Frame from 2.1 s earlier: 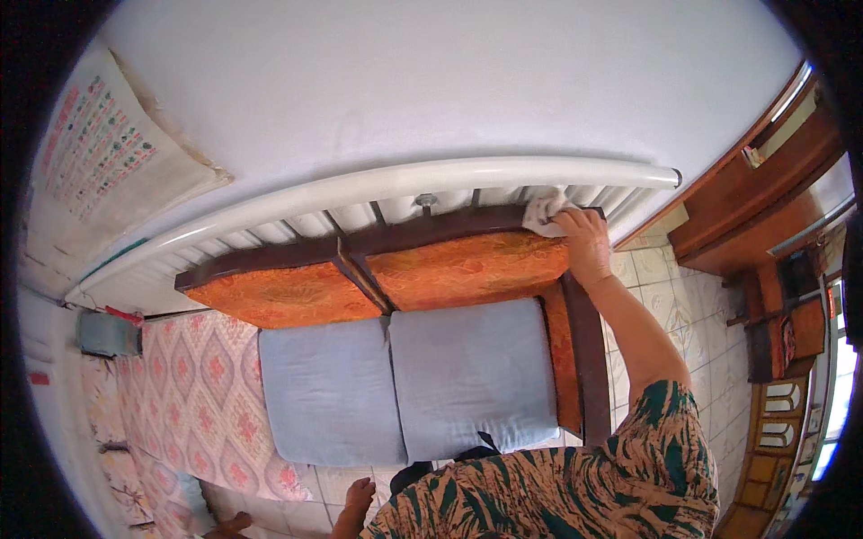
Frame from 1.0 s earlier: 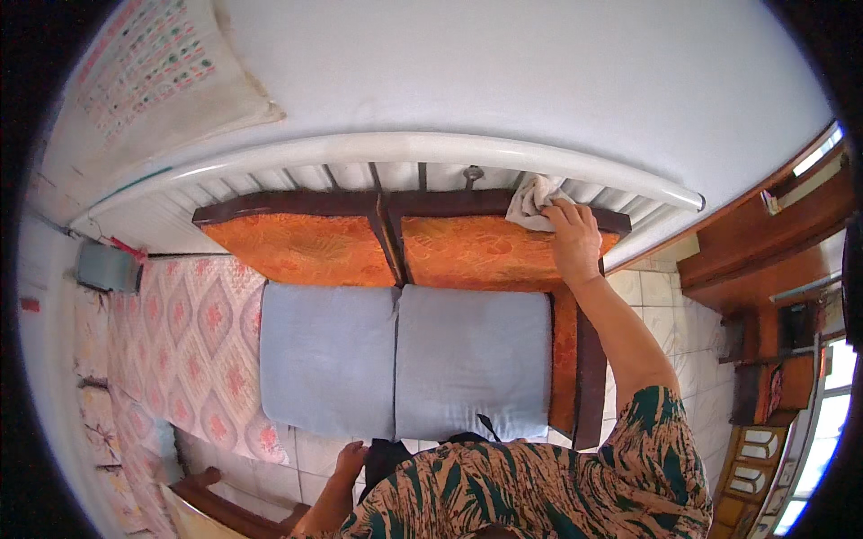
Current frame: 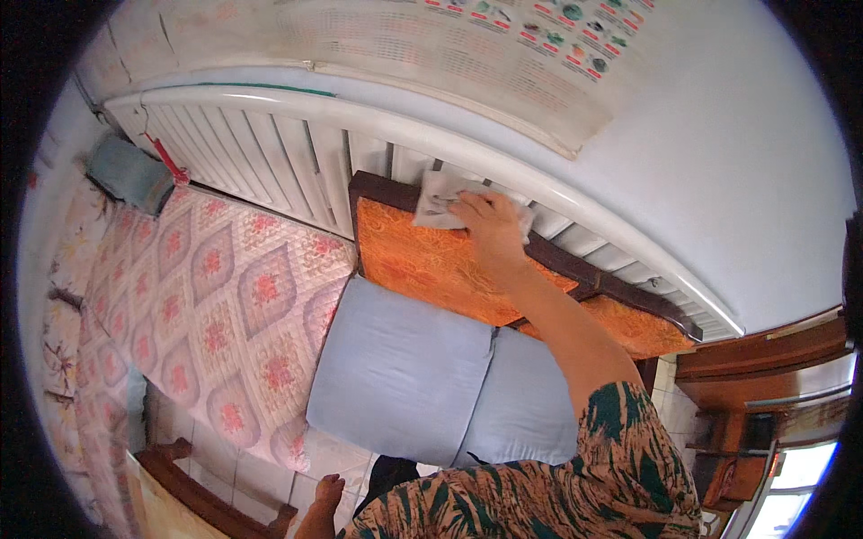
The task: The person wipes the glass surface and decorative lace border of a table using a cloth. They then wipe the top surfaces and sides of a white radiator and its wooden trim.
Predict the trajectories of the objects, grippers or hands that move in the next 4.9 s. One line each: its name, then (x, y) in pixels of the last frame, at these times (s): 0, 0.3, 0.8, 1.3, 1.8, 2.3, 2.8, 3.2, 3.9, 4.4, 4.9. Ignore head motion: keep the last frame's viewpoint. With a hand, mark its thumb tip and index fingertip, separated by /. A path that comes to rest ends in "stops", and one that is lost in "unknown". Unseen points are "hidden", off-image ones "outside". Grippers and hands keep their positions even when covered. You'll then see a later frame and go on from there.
light grey cleaning cloth: (461, 203) (379, 182) (316, 310) (307, 243) (355, 235) (360, 264) (346, 243) (319, 106) (332, 107) (438, 126) (555, 205)
left hand: (341, 483)/(337, 477) (337, 475)/(337, 469) (328, 359)/(337, 339) (324, 259)/(309, 244) (358, 257)/(349, 230) (362, 279)/(359, 264) (350, 264)/(348, 243) (318, 155)/(322, 102) (315, 139)/(335, 94) (429, 164)/(442, 121) (562, 203)/(557, 172)
right hand: (467, 227)/(450, 206) (373, 208)/(364, 191) (330, 308)/(320, 293) (470, 250)/(445, 204) (474, 253)/(450, 209) (475, 255)/(455, 218) (473, 256)/(450, 216) (462, 254)/(440, 212) (464, 255)/(440, 215) (465, 239)/(458, 206) (587, 240)/(609, 205)

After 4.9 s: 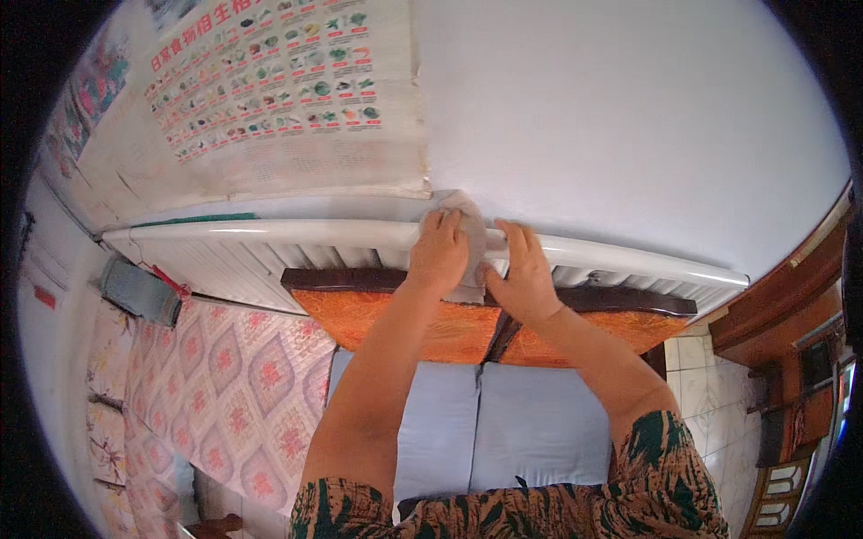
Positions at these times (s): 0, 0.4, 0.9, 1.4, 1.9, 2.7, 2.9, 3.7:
light grey cleaning cloth: (460, 243) (486, 244) (496, 231) (497, 236) (487, 236) (676, 265) (682, 266) (683, 267)
left hand: (464, 238)/(453, 211) (452, 241)/(449, 211) (469, 241)/(462, 214) (463, 267)/(435, 233) (425, 287)/(398, 257) (558, 269)/(553, 240) (565, 274)/(549, 244) (564, 270)/(543, 239)
right hand: (488, 268)/(496, 226) (513, 259)/(517, 236) (526, 251)/(529, 229) (528, 215)/(525, 196) (440, 257)/(443, 217) (645, 281)/(656, 247) (654, 281)/(665, 250) (655, 286)/(668, 250)

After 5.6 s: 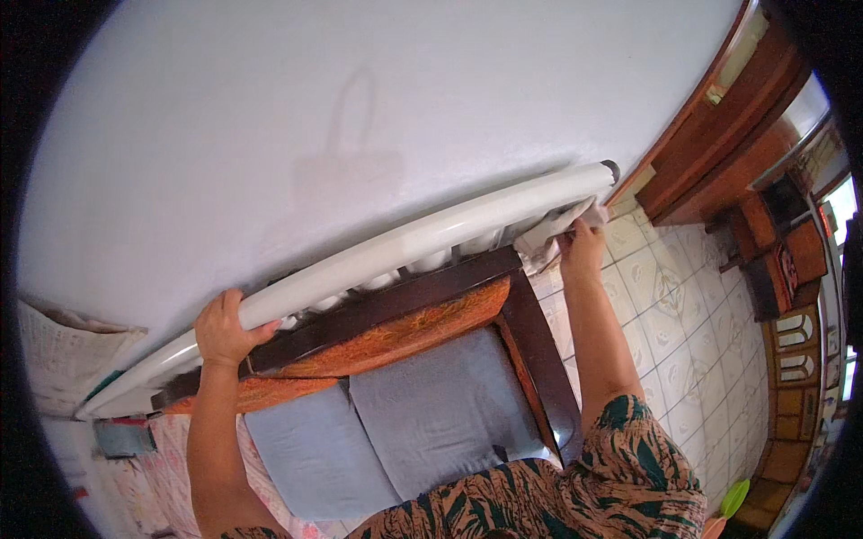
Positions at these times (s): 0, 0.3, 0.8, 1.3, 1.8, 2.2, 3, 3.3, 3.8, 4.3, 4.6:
light grey cleaning cloth: (560, 232) (568, 231) (379, 283) (439, 250) (204, 348) (248, 314) (223, 311) (157, 346) (120, 368) (130, 365) (143, 351)
left hand: (274, 321)/(240, 300) (278, 315)/(242, 297) (288, 311)/(249, 294) (276, 338)/(248, 311) outside outside outside outside outside outside outside
right hand: (576, 217)/(580, 208) (560, 223)/(577, 211) (365, 318)/(359, 290) (417, 262)/(437, 241) (207, 365)/(195, 348) (240, 328)/(232, 300) (228, 325)/(211, 312) (168, 360)/(152, 352) (129, 381)/(118, 375) (136, 371)/(118, 351) (149, 358)/(128, 337)

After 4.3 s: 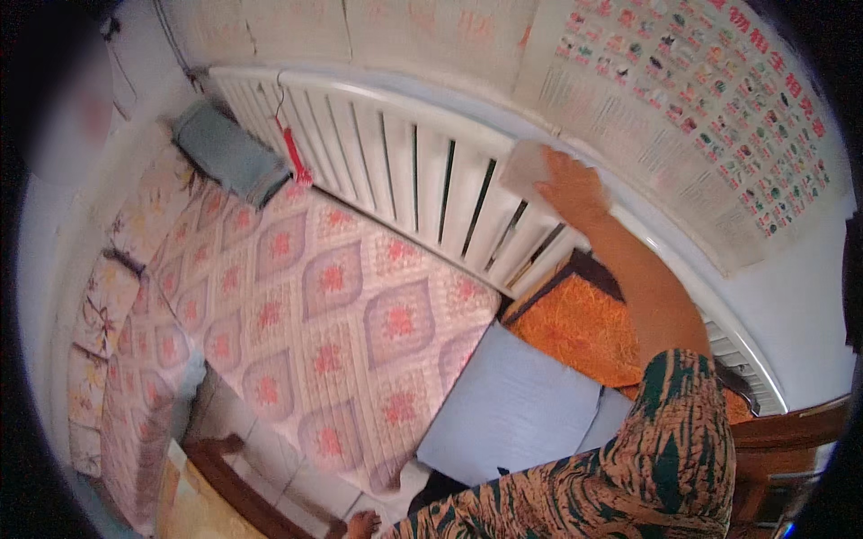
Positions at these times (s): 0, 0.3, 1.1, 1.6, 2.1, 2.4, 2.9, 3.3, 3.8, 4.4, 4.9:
light grey cleaning cloth: (542, 177) (614, 215) (627, 246) (487, 460) (440, 464) (385, 479) (352, 443) (313, 398) (250, 287) (374, 137) (369, 99)
left hand: (371, 500)/(374, 504) (381, 501)/(385, 502) (359, 518)/(360, 517) (265, 511)/(269, 516) (278, 474)/(279, 471) (226, 435)/(226, 432) (228, 426)/(230, 420) (207, 391)/(209, 393) (195, 351)/(197, 354) (184, 332)/(188, 335) (218, 345)/(221, 347)
right hand: (545, 191)/(551, 150) (609, 227)/(619, 187) (629, 242)/(636, 221) (503, 455)/(499, 443) (456, 465)/(452, 452) (398, 485)/(398, 471) (359, 446)/(365, 436) (313, 389)/(331, 390) (247, 288)/(264, 282) (363, 137)/(394, 127) (365, 116)/(364, 89)

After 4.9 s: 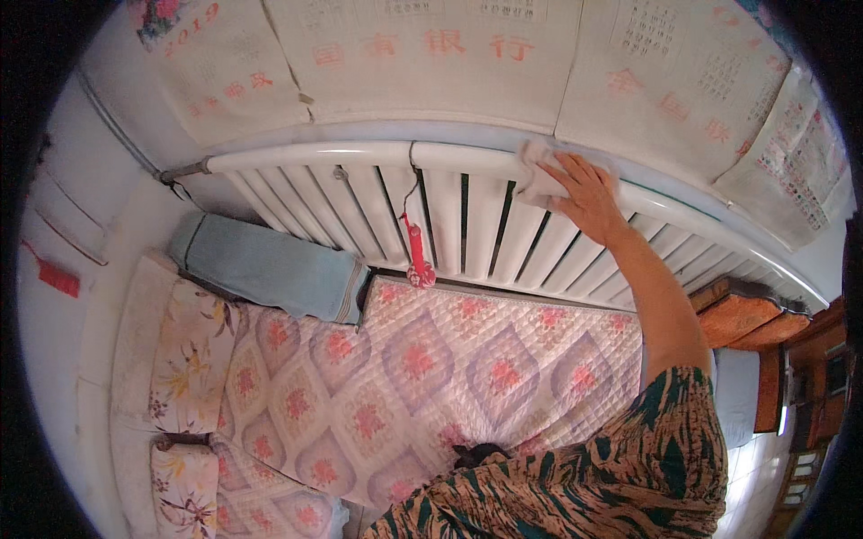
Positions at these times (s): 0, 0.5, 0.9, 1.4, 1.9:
light grey cleaning cloth: (560, 178) (446, 159) (545, 179) (694, 225) (725, 241)
left hand: (383, 497)/(382, 495) (385, 495)/(383, 492) (362, 451)/(358, 445) (402, 285)/(398, 258) (447, 184)/(456, 152)
right hand: (558, 200)/(546, 164) (442, 172)/(425, 140) (544, 194)/(534, 156) (687, 240)/(695, 206) (716, 248)/(732, 224)

